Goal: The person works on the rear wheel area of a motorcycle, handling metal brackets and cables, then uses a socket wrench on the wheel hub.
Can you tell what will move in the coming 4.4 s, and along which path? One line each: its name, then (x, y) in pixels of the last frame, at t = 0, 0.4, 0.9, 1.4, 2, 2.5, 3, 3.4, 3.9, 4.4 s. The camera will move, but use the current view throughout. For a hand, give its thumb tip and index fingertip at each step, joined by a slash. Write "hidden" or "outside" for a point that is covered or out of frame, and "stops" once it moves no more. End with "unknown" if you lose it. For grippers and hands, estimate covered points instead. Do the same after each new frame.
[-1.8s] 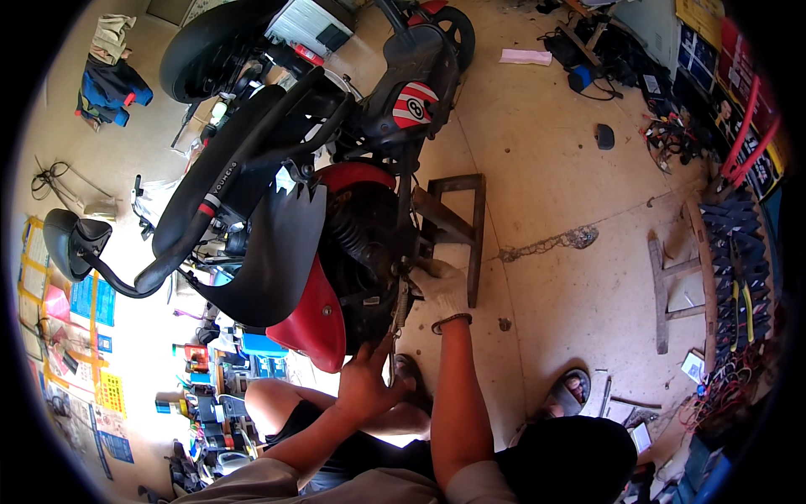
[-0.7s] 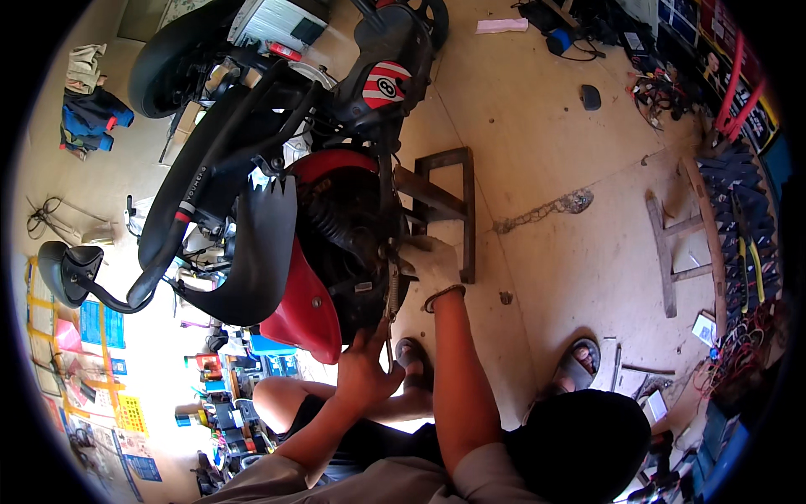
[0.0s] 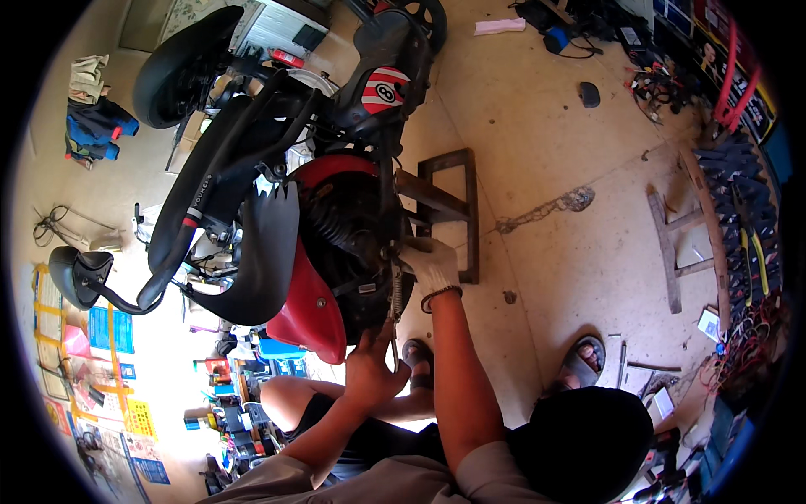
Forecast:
right hand: (402, 244)/(401, 243) (404, 245)/(402, 244) (404, 246)/(402, 243) (414, 239)/(405, 245) (398, 242)/(402, 256) (397, 244)/(405, 249) (399, 244)/(404, 244) (399, 245)/(399, 243) (402, 245)/(403, 244) (437, 246)/(433, 246)

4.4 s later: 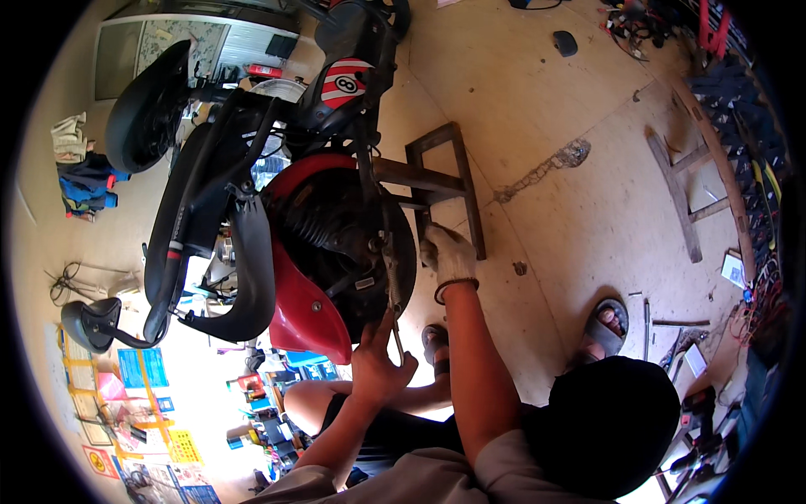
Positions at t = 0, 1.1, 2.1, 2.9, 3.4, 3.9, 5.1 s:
left hand: (406, 356)/(388, 311) (401, 356)/(386, 315) (417, 354)/(396, 315) (410, 359)/(390, 313) (418, 355)/(390, 310) (402, 283)/(406, 297) (388, 278)/(396, 291)
right hand: (429, 229)/(426, 229) (392, 243)/(392, 233) (404, 232)/(397, 229) (391, 233)/(388, 236) (387, 233)/(385, 240) (388, 228)/(384, 245) (404, 234)/(402, 228)

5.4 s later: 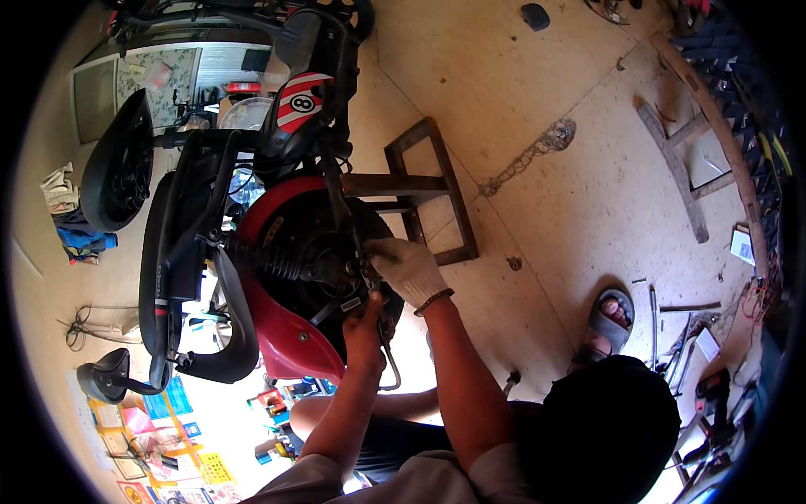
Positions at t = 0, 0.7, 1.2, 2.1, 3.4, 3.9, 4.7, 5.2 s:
metal kickstand with spring: (384, 340) (387, 340) (390, 343) (400, 342) (406, 343) (406, 337) (391, 339) (391, 339)
left hand: (376, 294)/(386, 304) (378, 294)/(387, 302) (382, 295)/(390, 300) (390, 290)/(398, 303) (392, 288)/(401, 302) (395, 286)/(403, 295) (376, 397)/(353, 381) (370, 395)/(369, 384)
right hand: (378, 257)/(372, 247) (373, 256)/(374, 248) (370, 254)/(371, 247) (380, 248)/(390, 247) (407, 222)/(415, 234) (416, 231)/(422, 238) (247, 415)/(264, 364) (667, 375)/(672, 370)

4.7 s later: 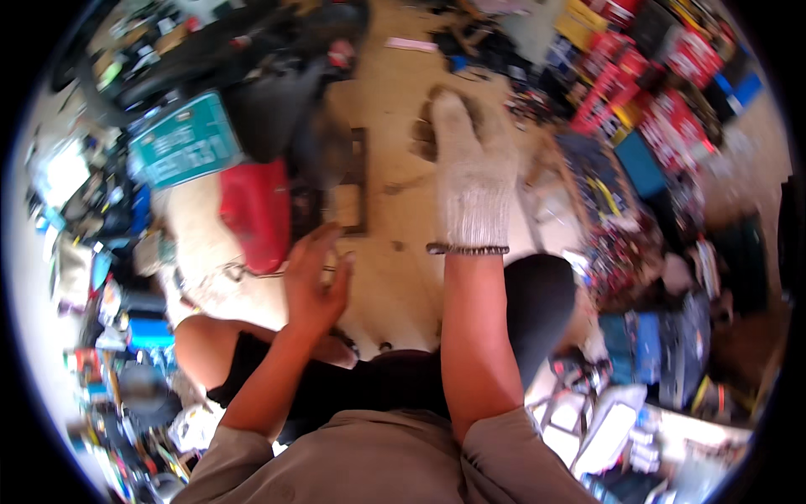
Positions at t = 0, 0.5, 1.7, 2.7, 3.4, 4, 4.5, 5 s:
T-handle socket wrench: hidden hidden (512, 371) (507, 363) (583, 227) (450, 168) (406, 182) (398, 181)
left hand: (346, 257)/(337, 230) (315, 276)/(317, 265) (317, 291)/(317, 278) (323, 302)/(324, 292) (390, 260)/(395, 252) (416, 155)/(429, 152) (376, 175)/(384, 173) (366, 179)/(375, 176)
right hand: (458, 106)/(447, 104) (526, 336)/(527, 337) (548, 350)/(543, 350) (520, 337)/(526, 343) (610, 236)/(598, 226) (511, 187)/(488, 169) (456, 185)/(441, 174) (450, 183)/(436, 174)

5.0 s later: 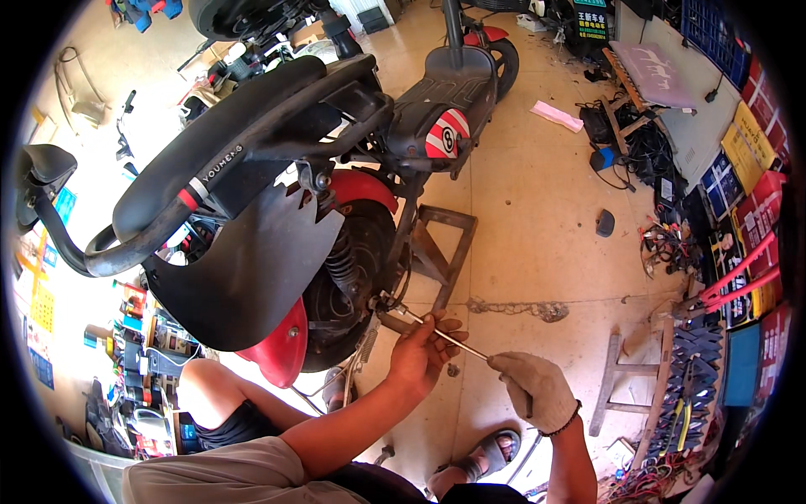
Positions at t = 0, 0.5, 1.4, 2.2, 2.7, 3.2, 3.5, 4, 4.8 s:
T-handle socket wrench: (458, 344) (455, 351) (455, 348) (473, 347) (470, 342) (472, 339) (466, 334) (472, 334) (475, 339)
left hand: (428, 318)/(442, 315) (423, 320)/(439, 318) (427, 322)/(441, 319) (425, 313)/(438, 314) (418, 308)/(430, 309) (452, 322)/(476, 328) (508, 354)/(520, 354) (533, 355)/(538, 395) (453, 322)/(470, 325)
right hand: (513, 377)/(501, 363) (504, 402)/(486, 376) (506, 394)/(490, 371) (544, 352)/(553, 327) (519, 376)/(524, 357) (538, 353)/(518, 351) (534, 353)/(526, 346) (545, 345)/(575, 316) (541, 343)/(515, 355)

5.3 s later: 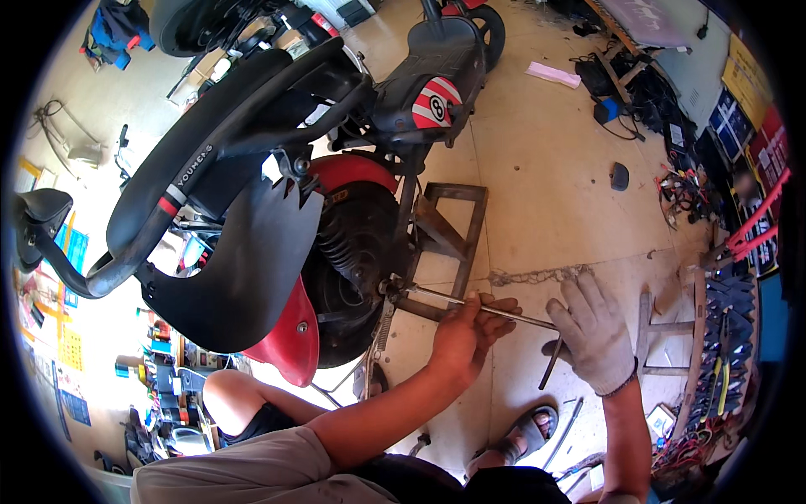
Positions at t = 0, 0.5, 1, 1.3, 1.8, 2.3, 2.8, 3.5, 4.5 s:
left hand: (472, 293)/(492, 301) (466, 291)/(480, 299) (461, 289)/(475, 297) (459, 286)/(473, 294) (457, 288)/(471, 293) (400, 428)/(404, 393) (369, 416)/(374, 392) (555, 356)/(556, 342) (595, 308)/(581, 315)
right hand: (559, 344)/(561, 306) (578, 321)/(574, 307) (565, 314)/(571, 290) (547, 350)/(553, 310) (573, 319)/(575, 295) (545, 327)/(537, 315) (545, 305)/(534, 305) (559, 294)/(559, 274) (532, 331)/(534, 326)

